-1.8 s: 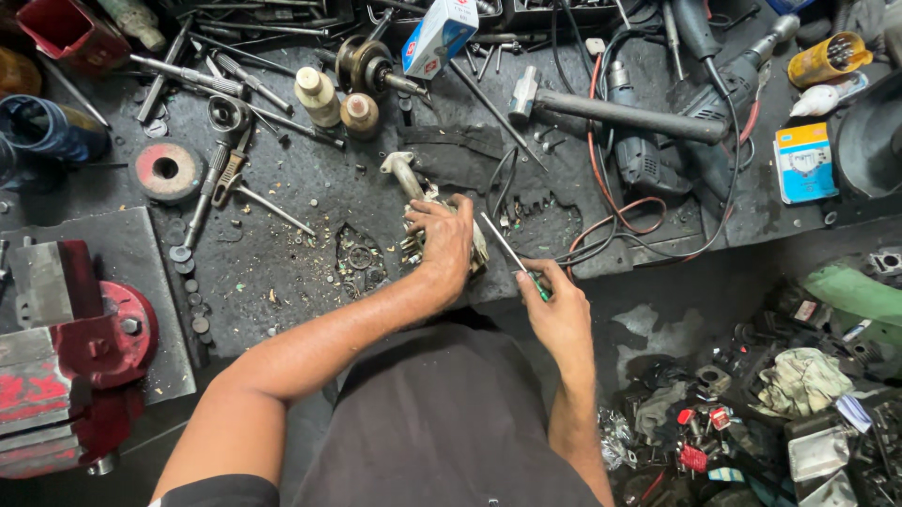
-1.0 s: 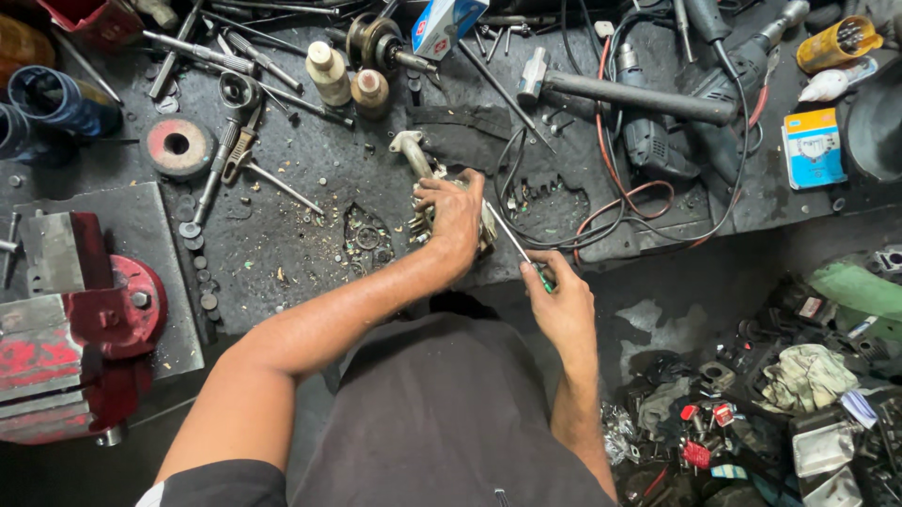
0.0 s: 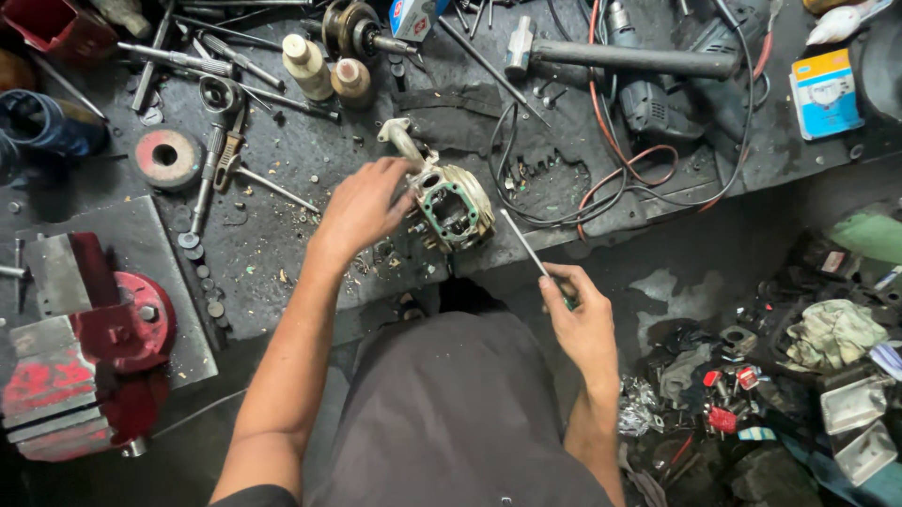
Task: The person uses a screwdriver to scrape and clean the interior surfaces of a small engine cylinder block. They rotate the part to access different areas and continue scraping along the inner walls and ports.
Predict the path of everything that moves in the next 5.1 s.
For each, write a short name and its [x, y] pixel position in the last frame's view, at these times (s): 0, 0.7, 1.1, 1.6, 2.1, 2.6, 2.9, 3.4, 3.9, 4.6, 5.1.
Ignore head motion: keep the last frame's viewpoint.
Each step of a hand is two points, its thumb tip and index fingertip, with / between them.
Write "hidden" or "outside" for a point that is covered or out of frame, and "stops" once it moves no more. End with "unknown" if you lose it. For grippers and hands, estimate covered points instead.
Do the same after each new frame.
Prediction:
small metal engine cylinder head: [451, 207] [449, 210] [451, 211] [451, 210] [451, 207] [450, 214] [450, 214] [450, 214] [460, 210] [437, 142] [454, 211]
green-handled screwdriver: [538, 263] [472, 234] [474, 228] [473, 226] [476, 223] [475, 224] [493, 233] [522, 239] [578, 228] [577, 212] [547, 208]
left hand: [415, 193]/[413, 168] [428, 206]/[416, 160] [431, 204]/[419, 162] [434, 205]/[422, 162] [429, 204]/[420, 163] [424, 166]/[419, 157] [302, 167]/[293, 162] [121, 245]/[93, 244] [405, 161]/[386, 139] [454, 234]/[470, 167] [429, 285]/[392, 247]
right hand: [541, 278]/[543, 264] [473, 243]/[479, 235] [475, 236]/[480, 228] [470, 230]/[480, 227] [473, 228]/[481, 226] [475, 232]/[481, 229] [508, 247]/[505, 246] [532, 253]/[530, 248] [578, 254]/[587, 231] [582, 241]/[591, 218] [547, 234]/[556, 213]

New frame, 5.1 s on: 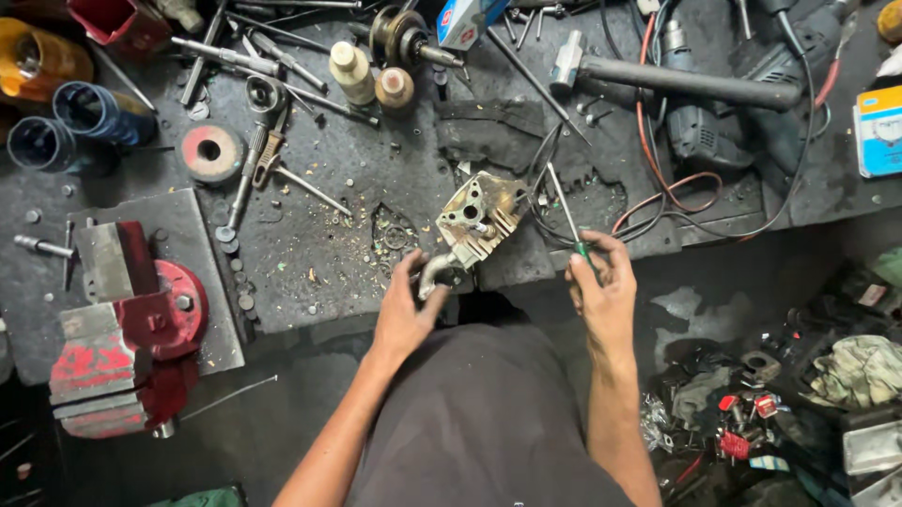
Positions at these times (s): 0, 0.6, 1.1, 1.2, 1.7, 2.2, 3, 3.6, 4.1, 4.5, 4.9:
small metal engine cylinder head: [479, 218] [476, 237] [476, 235] [481, 231] [479, 239] [483, 243] [487, 239] [476, 240] [454, 247] [460, 248] [465, 249]
green-handled screwdriver: [575, 232] [612, 250] [611, 256] [611, 229] [512, 210] [528, 187] [535, 233] [529, 226] [527, 212] [508, 198] [508, 200]
left hand: [447, 293]/[414, 251] [458, 248]/[439, 229] [454, 246]/[464, 269] [461, 250]/[467, 268] [468, 257]/[464, 266] [472, 258]/[459, 262] [467, 261]/[467, 265] [472, 290]/[430, 271] [461, 285]/[410, 265] [463, 288]/[418, 270] [467, 287]/[420, 260]
right hand: [572, 259]/[584, 238] [621, 281]/[635, 273] [587, 251]/[594, 242] [594, 232]/[599, 216] [516, 199]/[512, 227] [551, 156]/[536, 189] [580, 252]/[571, 248] [557, 230]/[538, 223] [608, 208]/[585, 206] [584, 175]/[558, 184] [586, 169]/[570, 177]

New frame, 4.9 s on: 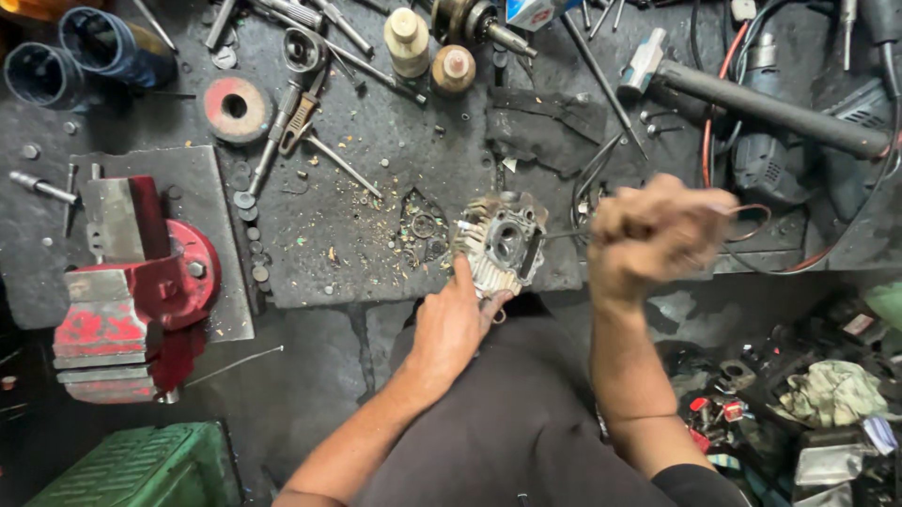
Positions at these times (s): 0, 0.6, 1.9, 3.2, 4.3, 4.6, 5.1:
green-handled screwdriver: [589, 232] [601, 244] [706, 245] [607, 231] [663, 213] [610, 243] [637, 237]
left hand: [509, 295]/[460, 257] [510, 296]/[469, 259] [517, 299]/[479, 263] [513, 303]/[498, 265] [511, 301]/[491, 265] [506, 306]/[495, 269] [506, 315]/[496, 261]
right hand: [698, 222]/[666, 218] [714, 236]/[685, 239] [880, 253]/[811, 232] [721, 179]/[675, 191] [807, 183]/[747, 188] [719, 189]/[664, 220] [760, 196]/[711, 203]

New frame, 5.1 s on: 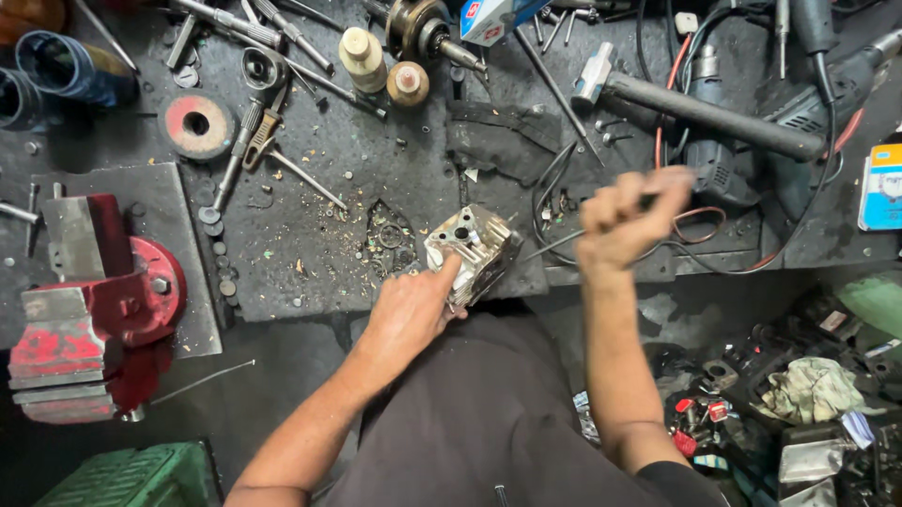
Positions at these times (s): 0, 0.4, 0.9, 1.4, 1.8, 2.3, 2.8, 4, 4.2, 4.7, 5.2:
small metal engine cylinder head: [472, 251] [470, 253] [465, 255] [402, 226] [389, 228] [399, 222] [391, 236] [366, 240] [366, 243] [351, 239] [351, 239]
green-handled screwdriver: [588, 231] [546, 255] [538, 273] [548, 348] [482, 391] [498, 376] [555, 317] [403, 31] stops
brown-handled utility knife: [262, 135] [262, 135] [262, 135] [262, 135] [262, 135] [262, 135] [262, 135] [262, 135] [262, 135] [262, 135] [187, 87]
left hand: [464, 312]/[451, 259] [459, 318]/[452, 261] [465, 325]/[447, 260] [391, 273]/[360, 235] [377, 278]/[361, 250] [384, 272]/[361, 243] [372, 289]/[344, 267] [366, 331]/[355, 327] [334, 288]/[318, 282] [254, 227]/[240, 216] [192, 132]/[168, 120]
right hand: [697, 186]/[654, 194] [627, 202]/[595, 215] [593, 232]/[565, 245] [645, 310]/[615, 311] [555, 337]/[532, 348] [515, 316]/[510, 332] [581, 302]/[573, 313] [502, 138]/[497, 111] [479, 161]/[477, 136] [455, 131]/[460, 111] [463, 165]/[458, 158]

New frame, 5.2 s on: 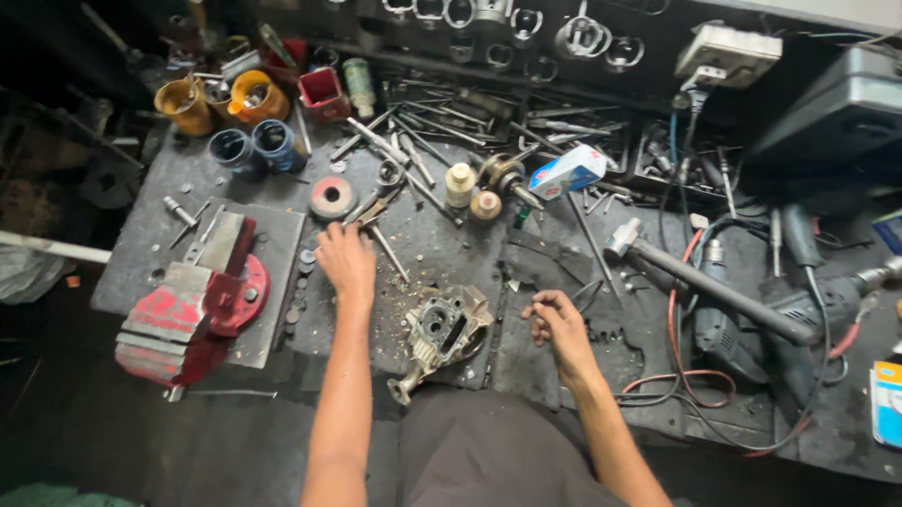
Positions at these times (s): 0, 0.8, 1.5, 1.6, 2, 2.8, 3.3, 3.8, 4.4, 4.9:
brown-handled utility knife: [371, 213] [563, 290] [563, 294] [566, 293] [549, 266] [557, 281] [541, 310] [555, 276] [550, 289] [529, 325]
dark sheet of sandpaper: [543, 263] [543, 263] [543, 263] [543, 263] [543, 263] [547, 263] [543, 272] [541, 265] [543, 277] [544, 288]
left hand: [363, 237]/[354, 226] [456, 291]/[442, 270] [449, 366]/[409, 311] [456, 365]/[414, 311] [474, 361]/[425, 313] stops
right hand: [538, 305]/[535, 300] [549, 271]/[546, 257] [569, 279]/[544, 279] [576, 282]/[553, 278] [543, 278]/[553, 261] [546, 288]/[555, 276] [532, 329]/[535, 307] [546, 285]/[557, 276] [539, 302]/[545, 295] [523, 341]/[533, 333]

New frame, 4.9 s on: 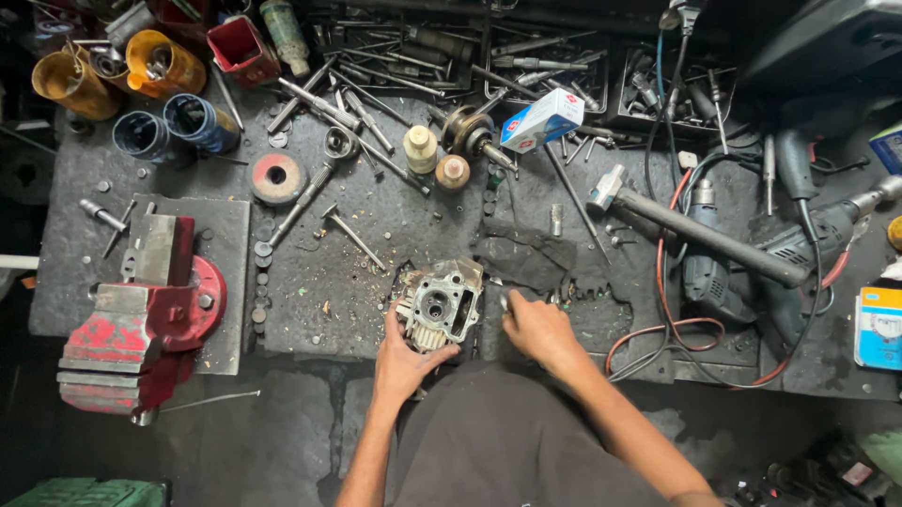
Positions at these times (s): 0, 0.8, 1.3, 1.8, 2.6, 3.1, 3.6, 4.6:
small metal engine cylinder head: [441, 306] [440, 305] [442, 305] [442, 302] [489, 243] stops
brown-handled utility knife: [510, 307] [545, 253] [551, 221] [564, 226] [540, 278] [553, 241] [551, 250] [548, 257]
dark sheet of sandpaper: [526, 253] [513, 256] [517, 232] [541, 220] stops
left hand: [455, 349]/[396, 297] [453, 351]/[396, 298] [453, 352]/[394, 299] [457, 345]/[394, 296] [498, 288]/[439, 232] stops
right hand: [506, 314]/[517, 303] [540, 265]/[541, 251] [530, 225]/[547, 207] [555, 233]/[557, 230] [528, 281]/[529, 269] [534, 260]/[536, 248] stops

